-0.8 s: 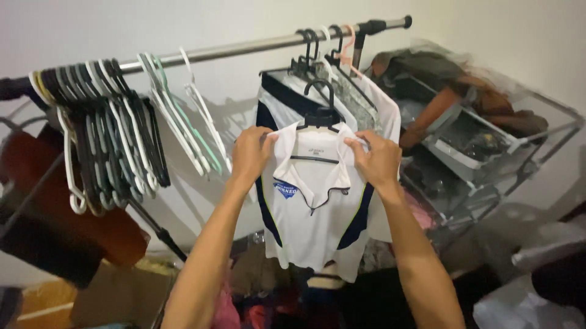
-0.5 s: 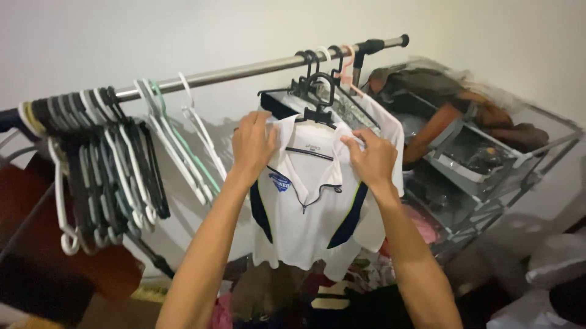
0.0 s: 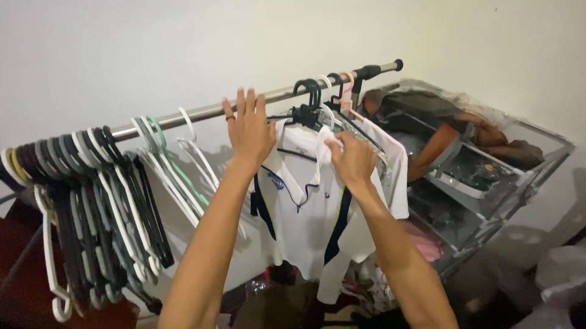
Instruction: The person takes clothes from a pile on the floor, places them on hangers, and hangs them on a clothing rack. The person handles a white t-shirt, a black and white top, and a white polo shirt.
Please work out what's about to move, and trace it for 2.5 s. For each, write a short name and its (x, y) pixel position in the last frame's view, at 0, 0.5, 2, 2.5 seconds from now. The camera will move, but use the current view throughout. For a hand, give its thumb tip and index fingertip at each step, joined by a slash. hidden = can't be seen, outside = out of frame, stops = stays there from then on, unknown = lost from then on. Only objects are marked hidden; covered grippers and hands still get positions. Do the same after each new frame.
white and navy polo shirt on black hanger: (305, 199) (286, 190) (302, 200) (315, 189)
left hand: (273, 125)/(262, 97) (267, 132)/(257, 94) (261, 151)/(263, 110) (281, 169)/(269, 133)
right hand: (329, 142)/(337, 139) (300, 138)/(306, 137) (330, 150)/(330, 141) (335, 143)/(329, 131)

